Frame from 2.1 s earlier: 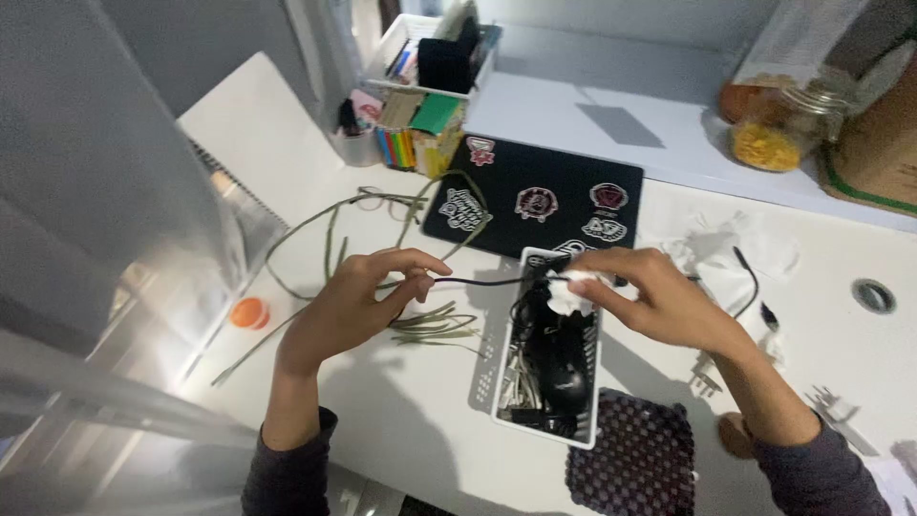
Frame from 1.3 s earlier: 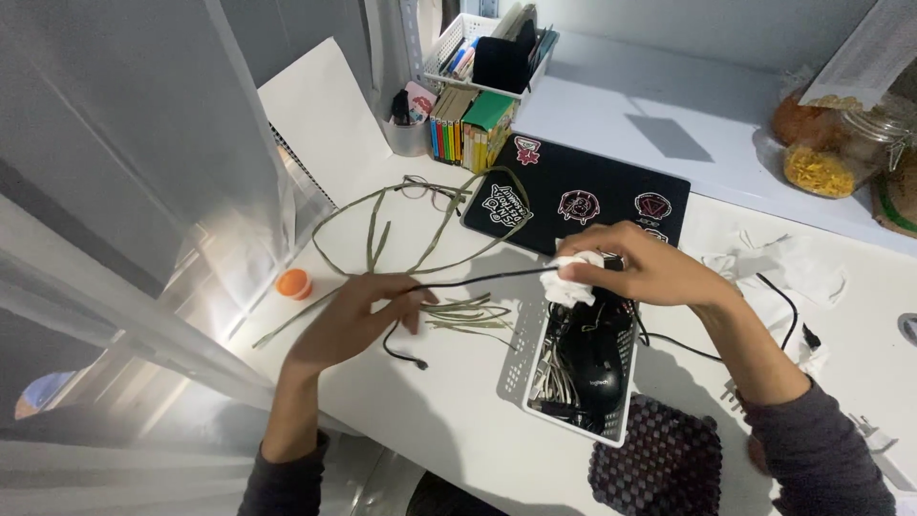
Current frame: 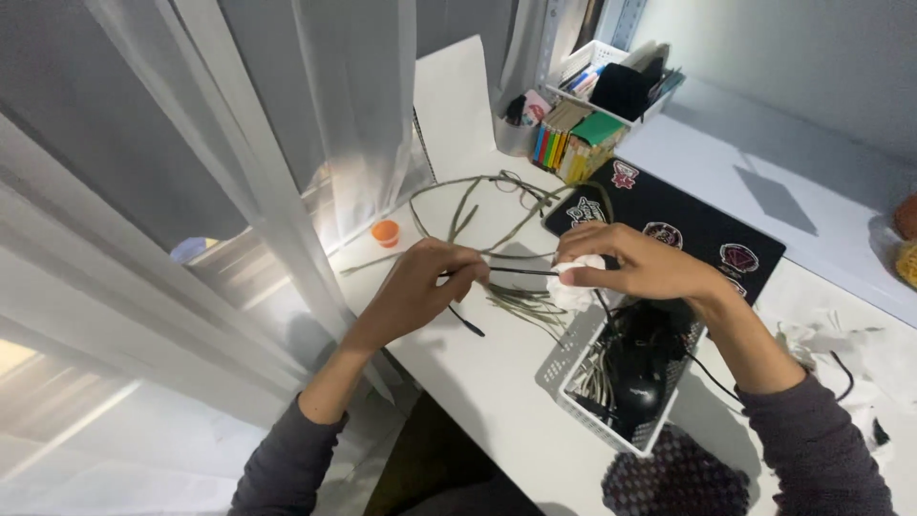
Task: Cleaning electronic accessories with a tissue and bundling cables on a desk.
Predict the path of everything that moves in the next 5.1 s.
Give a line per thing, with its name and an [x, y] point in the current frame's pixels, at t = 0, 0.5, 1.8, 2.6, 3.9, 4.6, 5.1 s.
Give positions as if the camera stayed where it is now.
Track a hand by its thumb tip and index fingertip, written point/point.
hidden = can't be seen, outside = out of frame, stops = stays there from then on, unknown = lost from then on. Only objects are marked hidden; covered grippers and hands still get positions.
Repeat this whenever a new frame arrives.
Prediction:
black USB cable: [523, 271] [485, 224] [486, 223] [529, 281] [478, 243] [468, 217] [431, 221]
crumpled white tissue: [575, 282] [508, 228] [528, 192] [492, 236] [591, 224] [560, 218] [541, 212]
left hand: [482, 268]/[481, 277] [476, 236]/[477, 247] [470, 239]/[485, 255] [479, 248]/[488, 259] [405, 236]/[416, 237] [421, 222]/[429, 225] [491, 228]/[495, 206]
right hand: [566, 285]/[559, 280] [505, 225]/[506, 219] [547, 174]/[528, 179] [494, 250]/[506, 249] [594, 239]/[590, 238] [563, 230]/[561, 226] [544, 226]/[540, 222]

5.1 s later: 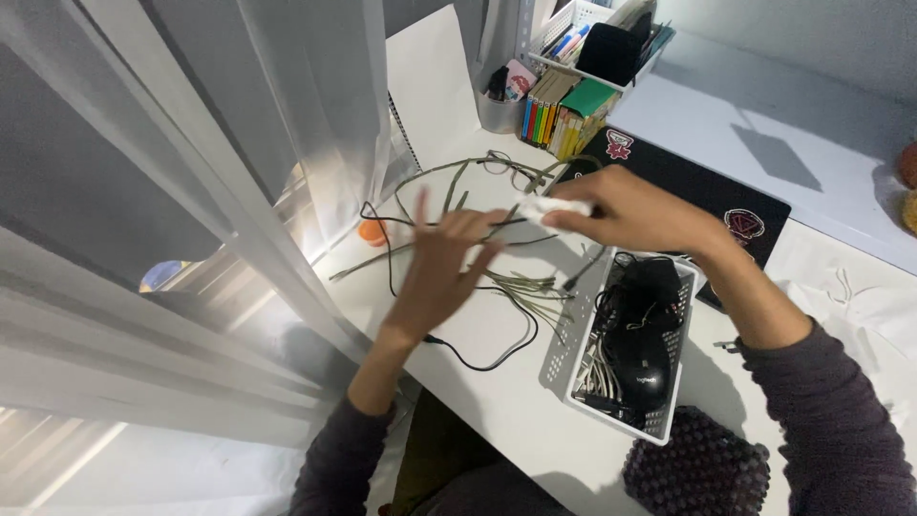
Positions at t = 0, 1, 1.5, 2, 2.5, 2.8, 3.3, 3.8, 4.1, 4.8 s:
black USB cable: [430, 229] [428, 290] [407, 252] [411, 278] [406, 275] [451, 277] [453, 298] [476, 289] [497, 282] [487, 264]
crumpled white tissue: [550, 211] [577, 208] [550, 204] [543, 260] stops
left hand: [498, 233]/[499, 207] [410, 260]/[413, 238] [447, 248]/[463, 256] [526, 359]/[525, 350] [522, 317]/[517, 313] [478, 261]/[470, 263] [440, 219]/[467, 222] [488, 217]/[480, 209] [484, 231]/[508, 236] [450, 201]/[473, 213]
right hand: [553, 223]/[547, 218] [585, 218]/[572, 214] [555, 207]/[557, 209] [568, 280]/[559, 266] [556, 297]/[532, 274] [543, 239]/[540, 227] [486, 289]/[480, 296] [478, 283]/[478, 296] [490, 262]/[486, 267] [504, 256]/[509, 295]

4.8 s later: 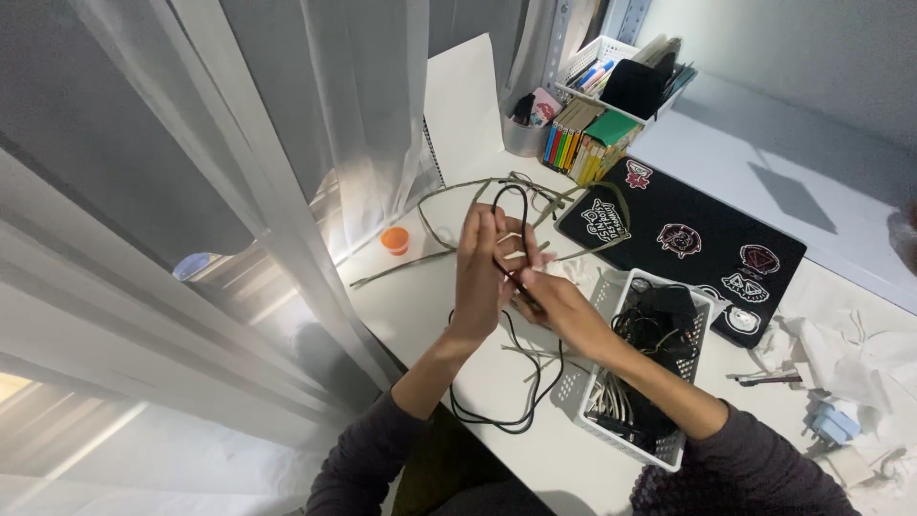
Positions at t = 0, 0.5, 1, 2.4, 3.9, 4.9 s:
black USB cable: [513, 278] [502, 266] [468, 270] [527, 271] [409, 209] [533, 252]
left hand: [483, 215]/[504, 228] [487, 230]/[507, 268] [452, 214]/[463, 246] [523, 253]/[551, 267] [376, 177]/[405, 187] [526, 243]/[532, 271]
right hand: [529, 272]/[531, 311] [520, 280]/[516, 306] [538, 283]/[533, 279] [548, 249]/[551, 250] [502, 314]/[494, 335] [534, 253]/[544, 246]

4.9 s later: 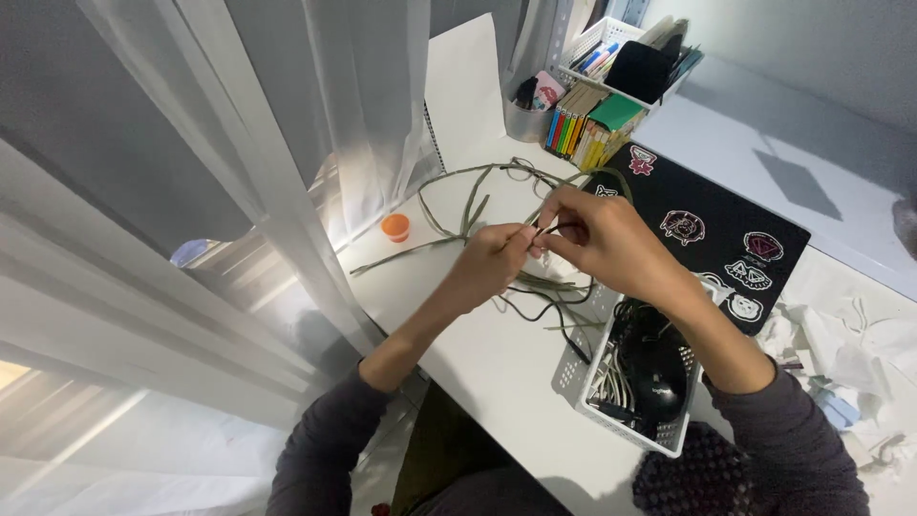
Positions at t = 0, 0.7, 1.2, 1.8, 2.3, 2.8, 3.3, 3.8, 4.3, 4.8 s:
black USB cable: [536, 236] [513, 224] [516, 243] [370, 159] [427, 174] [511, 206] [539, 211] [490, 219] [525, 231] [524, 244]
left hand: [529, 228]/[534, 256] [506, 210]/[524, 228] [529, 229]/[531, 254] [348, 135]/[380, 148] [402, 134]/[439, 172] [518, 189]/[530, 211] [544, 222]/[544, 232] [494, 194]/[501, 220] [550, 233]/[529, 246] [529, 247]/[540, 231]
right hand: [536, 238]/[547, 230] [537, 231]/[545, 240] [532, 216]/[553, 222] [498, 314]/[466, 264] [517, 304]/[510, 322] [571, 247]/[567, 239] [565, 226]/[589, 217] [573, 227]/[578, 223] [532, 266]/[535, 296] [542, 269]/[544, 221]

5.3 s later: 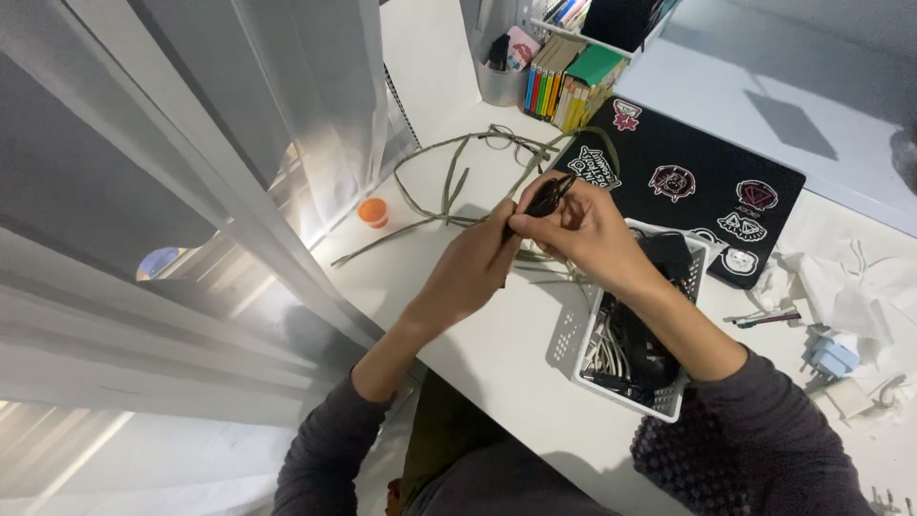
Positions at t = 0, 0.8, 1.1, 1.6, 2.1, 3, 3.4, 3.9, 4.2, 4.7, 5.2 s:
black USB cable: [527, 218] [466, 260] [470, 255] [484, 247] [525, 246] [538, 241] [536, 230] [540, 225] [541, 228] [525, 232] [533, 233]
short green tying strip: hidden [548, 255] [545, 253] [557, 210] [541, 247] [539, 246] [535, 240] [536, 233] [532, 228] [527, 245] [535, 240]
left hand: [520, 235]/[516, 216] [461, 266]/[470, 262] [467, 259]/[485, 256] [478, 254]/[478, 222] [524, 247]/[551, 237] [525, 263]/[527, 223] [525, 258]/[523, 209] [530, 256]/[523, 208] [534, 259]/[522, 214] [519, 253]/[508, 216] [529, 245]/[526, 228]
right hand: [519, 221]/[521, 213] [560, 263]/[568, 252] [565, 268]/[570, 256] [577, 224]/[574, 225] [555, 265]/[550, 253] [560, 274]/[555, 259] [543, 248]/[541, 241] [545, 240]/[545, 227] [549, 248]/[543, 226] [544, 259]/[537, 240] [552, 245]/[547, 253]

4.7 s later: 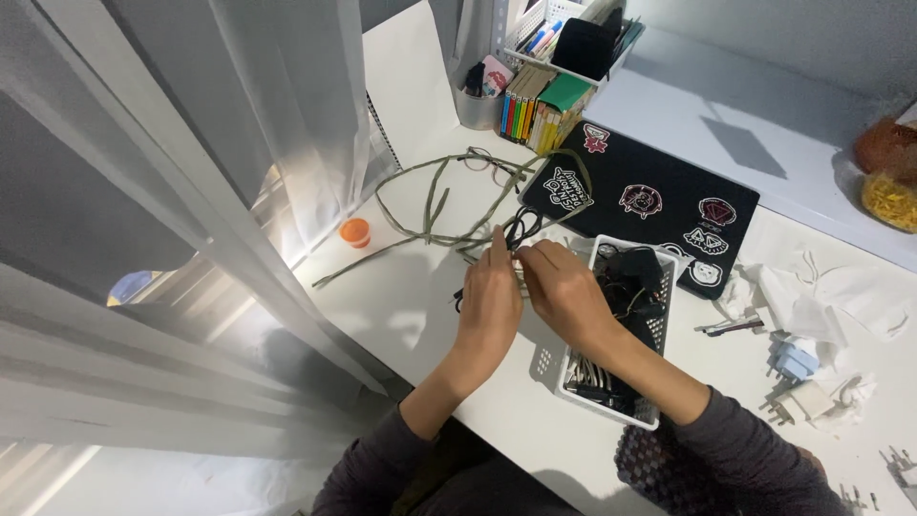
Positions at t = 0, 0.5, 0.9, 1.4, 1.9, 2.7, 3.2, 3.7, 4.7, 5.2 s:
black USB cable: [512, 244] [519, 244] [524, 239] [511, 236] [572, 291] [613, 322] [607, 322] [602, 320] [622, 311] [628, 308]
short green tying strip: [514, 257] [521, 251] [528, 249] [506, 243] [582, 281] [637, 306] [635, 309] [648, 298] stops
left hand: [507, 264]/[495, 228] [516, 256]/[513, 239] [518, 261]/[522, 248] [491, 230]/[488, 231] [561, 269]/[570, 280] [587, 331]/[589, 323] [604, 364]/[602, 343] [584, 384]/[576, 313] [635, 347]/[620, 275] [631, 341]/[620, 280]
right hand: [531, 269]/[523, 251] [538, 255]/[533, 263] [537, 247]/[530, 258] [538, 264]/[547, 231] [599, 267]/[602, 265] [648, 302]/[629, 275] [637, 307]/[625, 296] [628, 300]/[625, 285] [652, 306]/[631, 281] [788, 333]/[768, 305]

